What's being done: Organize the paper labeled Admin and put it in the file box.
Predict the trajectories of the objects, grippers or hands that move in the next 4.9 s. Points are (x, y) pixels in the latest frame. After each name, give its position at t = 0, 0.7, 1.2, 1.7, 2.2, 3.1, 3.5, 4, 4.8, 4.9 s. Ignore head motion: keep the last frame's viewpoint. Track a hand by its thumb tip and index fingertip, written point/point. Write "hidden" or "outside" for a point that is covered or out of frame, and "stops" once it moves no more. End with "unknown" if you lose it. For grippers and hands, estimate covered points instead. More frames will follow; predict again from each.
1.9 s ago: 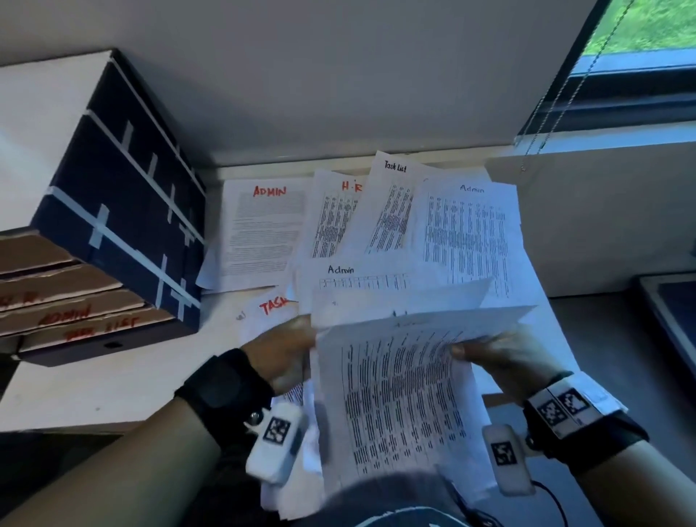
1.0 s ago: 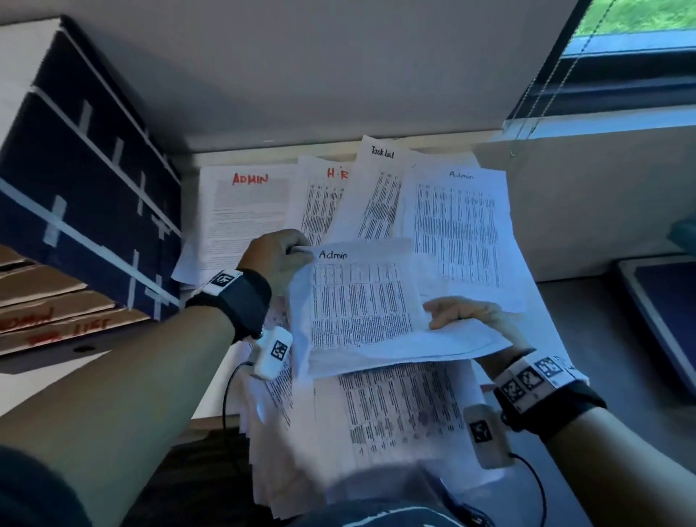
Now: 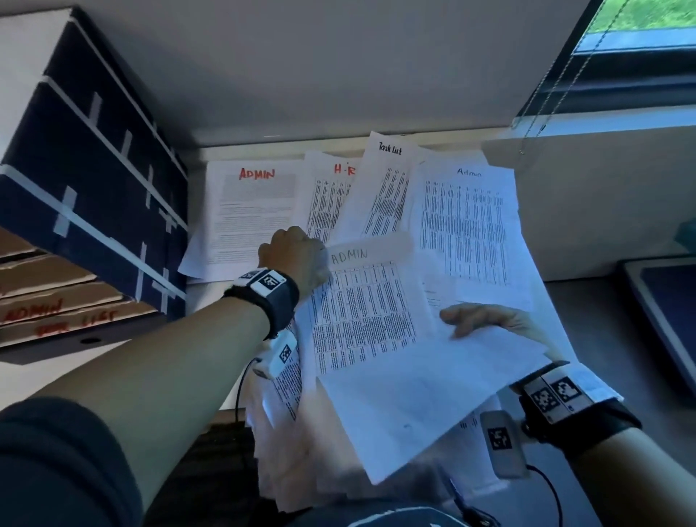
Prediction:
stack of Admin table sheets: (419, 397) (408, 387) (406, 379) (404, 379) (406, 383) (413, 388) (413, 385) (406, 376) (413, 382) (412, 381)
left hand: (322, 269)/(320, 253) (311, 260)/(313, 239) (295, 261)/(307, 256) (294, 268)/(304, 261) (307, 281)/(309, 269) (318, 287)/(311, 256) (313, 275)/(313, 280) (313, 258)/(319, 271) (308, 270)/(308, 247) (304, 270)/(308, 245)
right hand: (450, 346)/(450, 337) (470, 339)/(455, 332) (460, 343)/(451, 330) (444, 341)/(445, 333) (448, 340)/(448, 335) (461, 339)/(463, 295) (460, 348)/(468, 342) (445, 330)/(440, 322) (467, 330)/(462, 333) (469, 331)/(462, 333)

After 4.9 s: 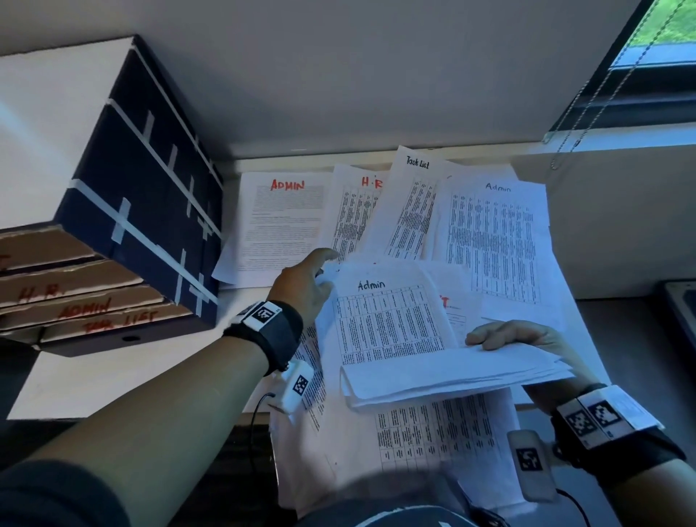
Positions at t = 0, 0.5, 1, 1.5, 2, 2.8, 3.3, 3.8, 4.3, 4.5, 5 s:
stack of Admin table sheets: (435, 397) (436, 400) (429, 403) (435, 373) (415, 351) (438, 170) (423, 231) (419, 235) (546, 251) (577, 205) (496, 249)
left hand: (331, 280)/(336, 256) (336, 300)/(324, 296) (373, 354)/(370, 346) (361, 276)/(389, 310) (375, 322)/(375, 311) (349, 187)/(343, 149) (350, 224)/(359, 190) (362, 266)/(364, 255) (435, 303)/(431, 292) (381, 336)/(372, 305) (375, 351)/(355, 308)
right hand: (495, 350)/(488, 351) (507, 359)/(490, 354) (494, 370)/(480, 357) (494, 325)/(499, 301) (452, 331)/(463, 315) (517, 209)/(555, 179) (479, 244)/(495, 218) (456, 291)/(465, 263) (567, 327)/(565, 319) (606, 275)/(602, 275) (546, 289)/(551, 292)

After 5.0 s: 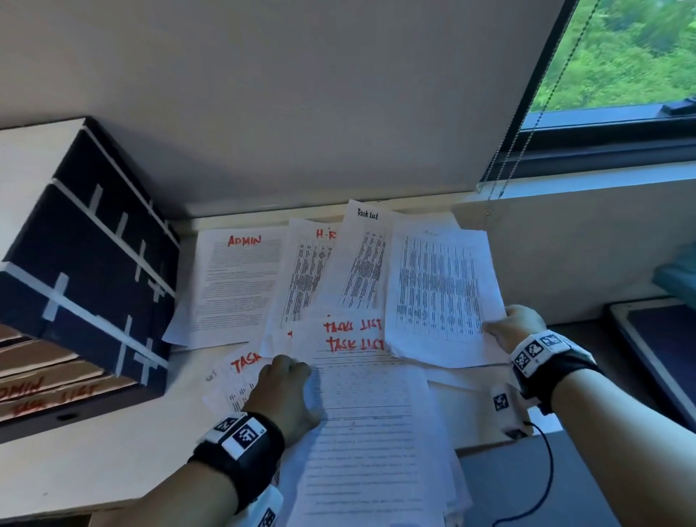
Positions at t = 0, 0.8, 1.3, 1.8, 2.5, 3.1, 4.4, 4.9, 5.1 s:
stack of red Task List sheets: (364, 424) (364, 424) (332, 464) (310, 459) (287, 462) (287, 445) (300, 456) (337, 468) (341, 484)
left hand: (331, 405)/(310, 361) (328, 386)/(288, 363) (296, 382)/(274, 368) (250, 376)/(252, 388) (246, 372)/(236, 380) (253, 374)/(242, 359) (280, 402)/(272, 395) (281, 367)/(278, 328) (269, 344)/(268, 340)
right hand: (489, 327)/(493, 330) (398, 415)/(422, 390) (401, 409)/(412, 418) (397, 404)/(398, 408) (368, 424)/(380, 385) (366, 383)/(368, 366) (387, 395)/(386, 387) (415, 406)/(411, 388) (411, 418)/(417, 415)

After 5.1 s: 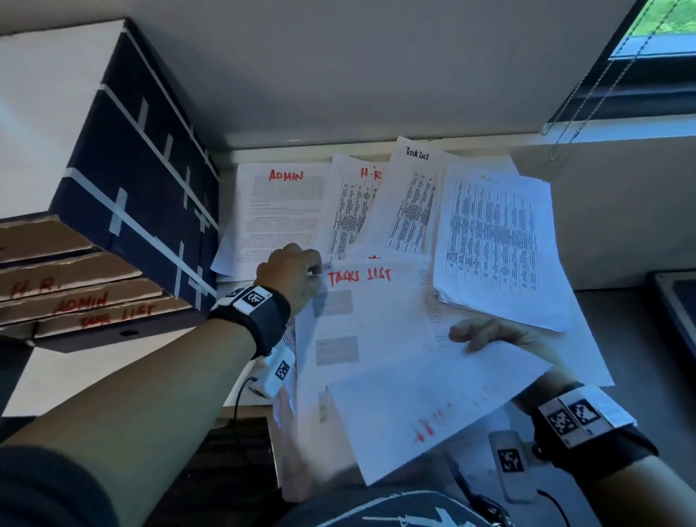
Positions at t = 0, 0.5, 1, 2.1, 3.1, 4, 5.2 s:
stack of red Task List sheets: (424, 407) (395, 387) (426, 389) (415, 382) (415, 370) (393, 376) (416, 226)
left hand: (317, 279)/(317, 276) (338, 292)/(337, 295) (335, 292)/(336, 267) (350, 284)/(339, 256) (330, 246)/(335, 255) (332, 310)/(328, 300) (344, 241)/(348, 219)
right hand: (471, 358)/(474, 357) (447, 357)/(446, 345) (488, 362)/(480, 353) (461, 340)/(458, 319) (460, 329)/(462, 290) (452, 334)/(441, 308) (465, 243)/(474, 223)

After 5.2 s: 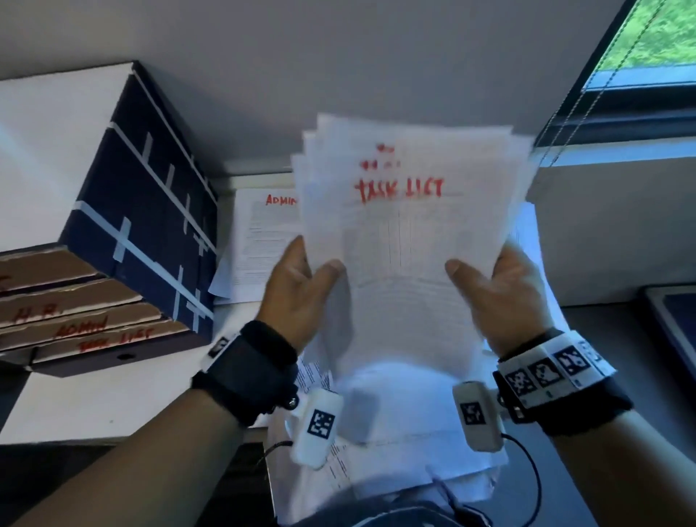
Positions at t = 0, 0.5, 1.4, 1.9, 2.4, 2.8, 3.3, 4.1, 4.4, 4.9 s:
stack of red Task List sheets: (402, 250) (393, 272) (436, 206) (415, 227) stops
sheet headed Tasks List in red: (397, 402) (397, 402) (397, 402) (397, 402) (397, 402) (397, 402) (397, 402) (391, 373) (388, 372) (394, 353)
sheet headed Admin in black: (413, 462) (413, 462) (413, 462) (413, 462) (413, 462) (413, 462) (413, 462) (413, 462) (406, 454) (410, 396)
left hand: (337, 264)/(340, 243) (335, 284)/(319, 244) (350, 235)/(346, 240) (353, 365)/(346, 327) (355, 360)/(322, 336) (348, 355)/(328, 335) (300, 363)/(297, 359) (305, 390)/(297, 370) (339, 383)/(333, 388) (355, 381)/(349, 374)
right hand: (451, 264)/(457, 245) (430, 285)/(448, 253) (460, 276)/(459, 268) (438, 259)/(447, 264) (469, 400)/(503, 413) (454, 406)/(472, 407) (456, 400)/(467, 399) (452, 399)/(459, 375) (435, 398)/(451, 373) (452, 353)/(475, 374)

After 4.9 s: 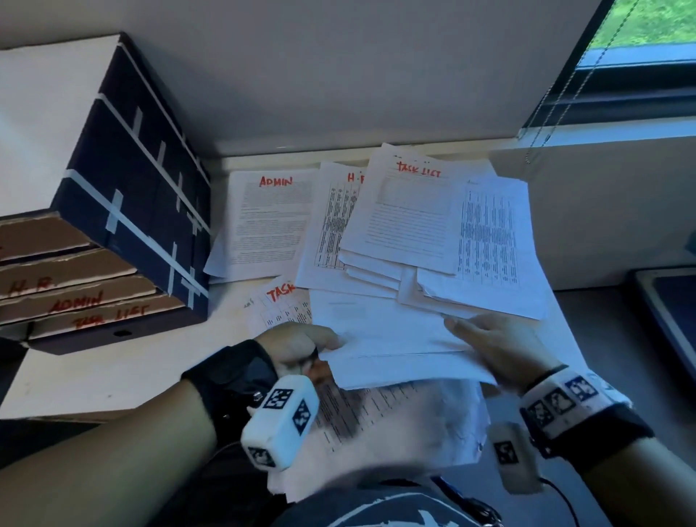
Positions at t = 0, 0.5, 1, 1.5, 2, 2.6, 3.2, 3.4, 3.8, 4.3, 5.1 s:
sheet headed Tasks List in red: (386, 323) (370, 351) (365, 319) (372, 349) (384, 347) (436, 360) (398, 342) (396, 347) (405, 363) (403, 358) (438, 217)
sheet headed Admin in black: (402, 369) (408, 480) (366, 439) (371, 456) (384, 453) (347, 356) (349, 388) (352, 390) (375, 323) (324, 351) (352, 338)
left hand: (349, 351)/(343, 347) (290, 316)/(305, 311) (308, 288)/(300, 279) (296, 266)/(293, 236) (300, 278)/(307, 266) (301, 267)/(305, 271) (313, 265)/(296, 275) (313, 268)/(290, 276) (307, 272)/(299, 274) (324, 299)/(325, 294) (305, 279)/(307, 275)
right hand: (443, 324)/(465, 345) (443, 370)/(409, 347) (407, 280)/(424, 271) (415, 287)/(423, 299) (430, 275)/(432, 278) (487, 309)/(476, 297) (425, 275)/(424, 273) (428, 277)/(431, 280) (447, 330)/(443, 317) (446, 319)/(448, 304) (491, 264)/(505, 285)

